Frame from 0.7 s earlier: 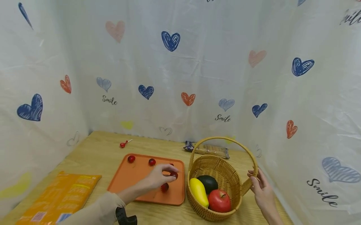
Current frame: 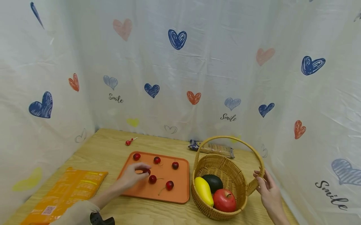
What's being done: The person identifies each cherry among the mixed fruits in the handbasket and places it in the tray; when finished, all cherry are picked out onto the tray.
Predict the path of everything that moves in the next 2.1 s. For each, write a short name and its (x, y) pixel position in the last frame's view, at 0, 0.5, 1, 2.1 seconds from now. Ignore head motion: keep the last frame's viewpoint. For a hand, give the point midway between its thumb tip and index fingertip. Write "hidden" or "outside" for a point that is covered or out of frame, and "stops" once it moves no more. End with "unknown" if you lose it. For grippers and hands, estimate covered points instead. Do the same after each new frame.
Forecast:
dark red cherry: (147, 172) (134, 170) (133, 173) (134, 178)
left hand: (147, 173) (134, 172) (134, 177) (140, 170)

